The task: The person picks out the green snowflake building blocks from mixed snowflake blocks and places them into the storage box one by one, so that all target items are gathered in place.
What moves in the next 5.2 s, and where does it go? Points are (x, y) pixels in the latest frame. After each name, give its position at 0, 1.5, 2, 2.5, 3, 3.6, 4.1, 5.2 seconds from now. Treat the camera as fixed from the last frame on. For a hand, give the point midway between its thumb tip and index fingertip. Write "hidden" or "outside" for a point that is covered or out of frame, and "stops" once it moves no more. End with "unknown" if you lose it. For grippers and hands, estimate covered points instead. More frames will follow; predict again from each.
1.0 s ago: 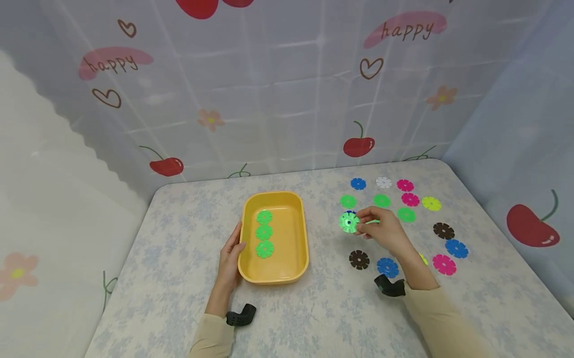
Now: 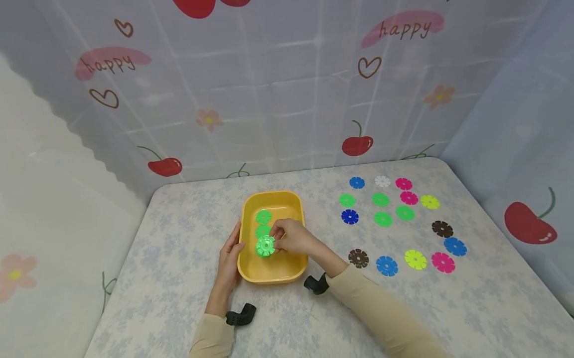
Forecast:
green snowflake block: (265, 246) (266, 267) stops
right hand: (275, 243) (274, 263) (274, 262) (274, 261) (285, 243) (368, 215) (408, 203) (411, 213)

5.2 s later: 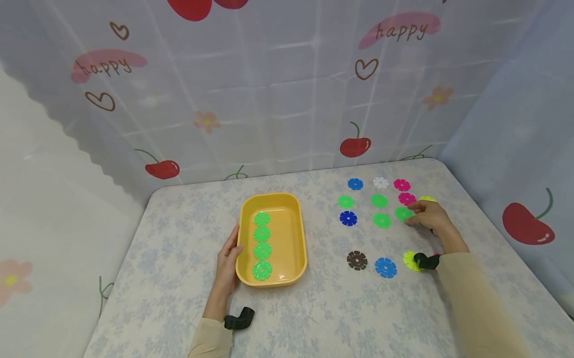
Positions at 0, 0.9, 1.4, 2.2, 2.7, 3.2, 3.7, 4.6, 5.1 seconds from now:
green snowflake block: (404, 214) (403, 212) (404, 212) (376, 199) (333, 193) (289, 201) (276, 236) (280, 264) (282, 265)
right hand: (409, 215) (411, 215) (415, 211) (385, 196) (342, 191) (298, 198) (282, 229) (283, 256) (284, 259)

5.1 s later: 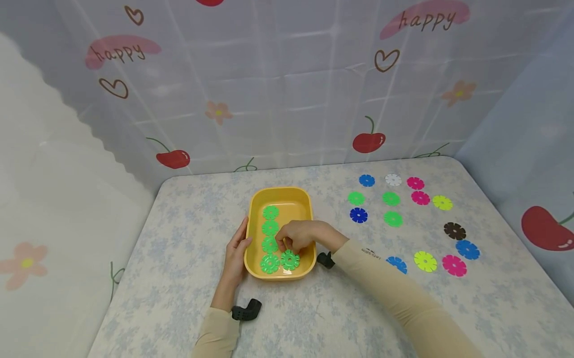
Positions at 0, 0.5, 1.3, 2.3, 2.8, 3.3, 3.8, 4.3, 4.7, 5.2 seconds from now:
right hand: (292, 253) (293, 253) (293, 254) (350, 218) (394, 207) (399, 212) (396, 217) (396, 218) (397, 218) (400, 215)

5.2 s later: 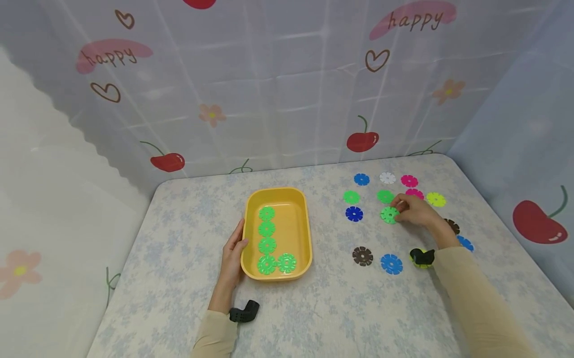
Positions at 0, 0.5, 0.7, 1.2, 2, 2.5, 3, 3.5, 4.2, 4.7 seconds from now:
green snowflake block: (389, 215) (393, 213) (390, 211) (362, 205) (304, 203) (282, 223) (283, 234) (283, 240) stops
right hand: (395, 213) (400, 209) (397, 206) (369, 200) (311, 199) (286, 216) (286, 226) (287, 233) stops

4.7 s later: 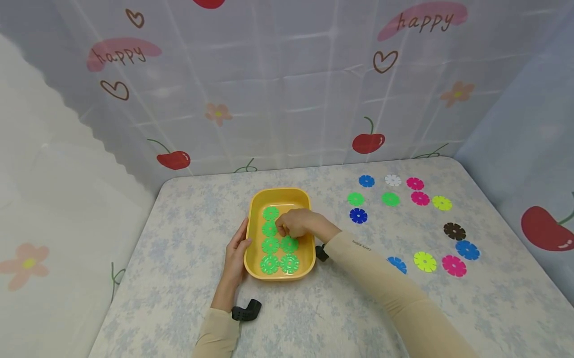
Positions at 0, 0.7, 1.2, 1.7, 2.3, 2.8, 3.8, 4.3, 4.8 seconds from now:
green snowflake block: (390, 199) (390, 199) (390, 199) (390, 199) (389, 198) (392, 199) (373, 192) (337, 192) (300, 201)
right hand: (292, 235) (319, 198) (385, 186) (391, 196) (393, 198) (398, 197) (378, 188) (344, 187) (306, 195)

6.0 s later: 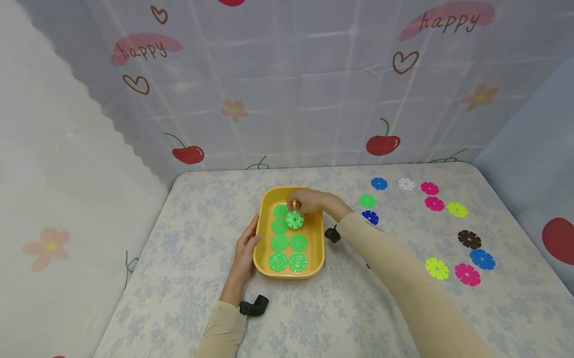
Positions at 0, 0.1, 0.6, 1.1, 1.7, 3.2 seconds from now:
right hand: (299, 212) (299, 213) (302, 218) (303, 220) (302, 218) (373, 193)

